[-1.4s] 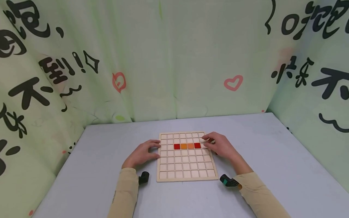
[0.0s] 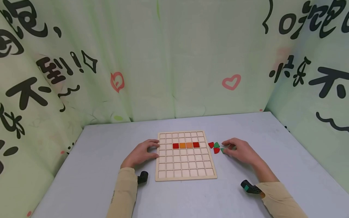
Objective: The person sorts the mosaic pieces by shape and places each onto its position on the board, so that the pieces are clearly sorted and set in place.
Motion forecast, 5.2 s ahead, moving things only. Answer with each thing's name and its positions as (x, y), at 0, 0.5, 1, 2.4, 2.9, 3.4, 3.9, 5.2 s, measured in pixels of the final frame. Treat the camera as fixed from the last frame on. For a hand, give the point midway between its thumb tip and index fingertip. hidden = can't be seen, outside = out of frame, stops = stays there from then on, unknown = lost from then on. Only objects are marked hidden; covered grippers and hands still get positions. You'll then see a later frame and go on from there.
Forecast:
green quarter-circle tile: (222, 150) (224, 150) (225, 148) (215, 146) (198, 145) (185, 149) (178, 152) (176, 151)
right hand: (226, 147) (226, 149) (227, 147) (218, 145) (202, 144) (189, 149) (182, 152) (181, 151)

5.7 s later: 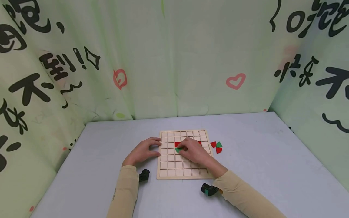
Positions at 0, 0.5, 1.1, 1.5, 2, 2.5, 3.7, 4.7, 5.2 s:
green quarter-circle tile: (219, 145) (219, 145) (219, 145) (219, 145) (219, 145) hidden (219, 144) (220, 142) (212, 139)
right hand: (183, 150) (183, 150) (183, 150) (184, 149) (193, 144) (210, 140) (222, 143) (224, 142) (216, 139)

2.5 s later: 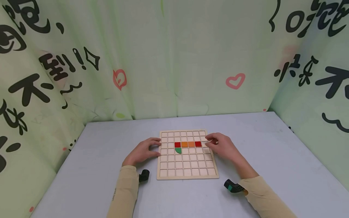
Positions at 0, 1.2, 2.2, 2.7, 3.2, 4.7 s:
green quarter-circle tile: hidden (218, 144) (220, 142) (212, 139) (191, 145) (185, 150)
right hand: (210, 140) (222, 143) (224, 142) (216, 139) (196, 145) (189, 150)

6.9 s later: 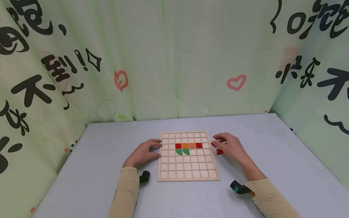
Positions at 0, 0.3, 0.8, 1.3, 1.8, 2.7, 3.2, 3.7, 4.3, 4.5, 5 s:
right hand: (217, 139) (224, 139) (224, 145) (221, 151) (228, 147) (221, 150) (221, 148) (221, 147) (221, 148) stops

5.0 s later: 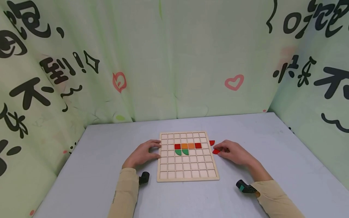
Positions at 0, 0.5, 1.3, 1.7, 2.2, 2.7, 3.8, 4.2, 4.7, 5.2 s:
red quarter-circle tile: (216, 151) (215, 150) (202, 148) (196, 151) (193, 152) stops
right hand: (221, 150) (219, 149) (206, 148) (200, 150) (198, 151) (196, 151) (197, 150) (197, 150) (198, 149) (205, 144)

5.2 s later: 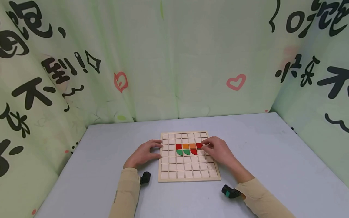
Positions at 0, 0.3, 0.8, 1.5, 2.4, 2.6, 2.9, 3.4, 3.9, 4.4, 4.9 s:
red quarter-circle tile: (214, 142) (214, 142) (214, 143) (218, 142) (217, 143) (216, 142) (214, 141) (207, 145) (201, 152) stops
right hand: (207, 145) (218, 139) (220, 141) (222, 142) (220, 143) (219, 141) (218, 141) (211, 145) (205, 151) stops

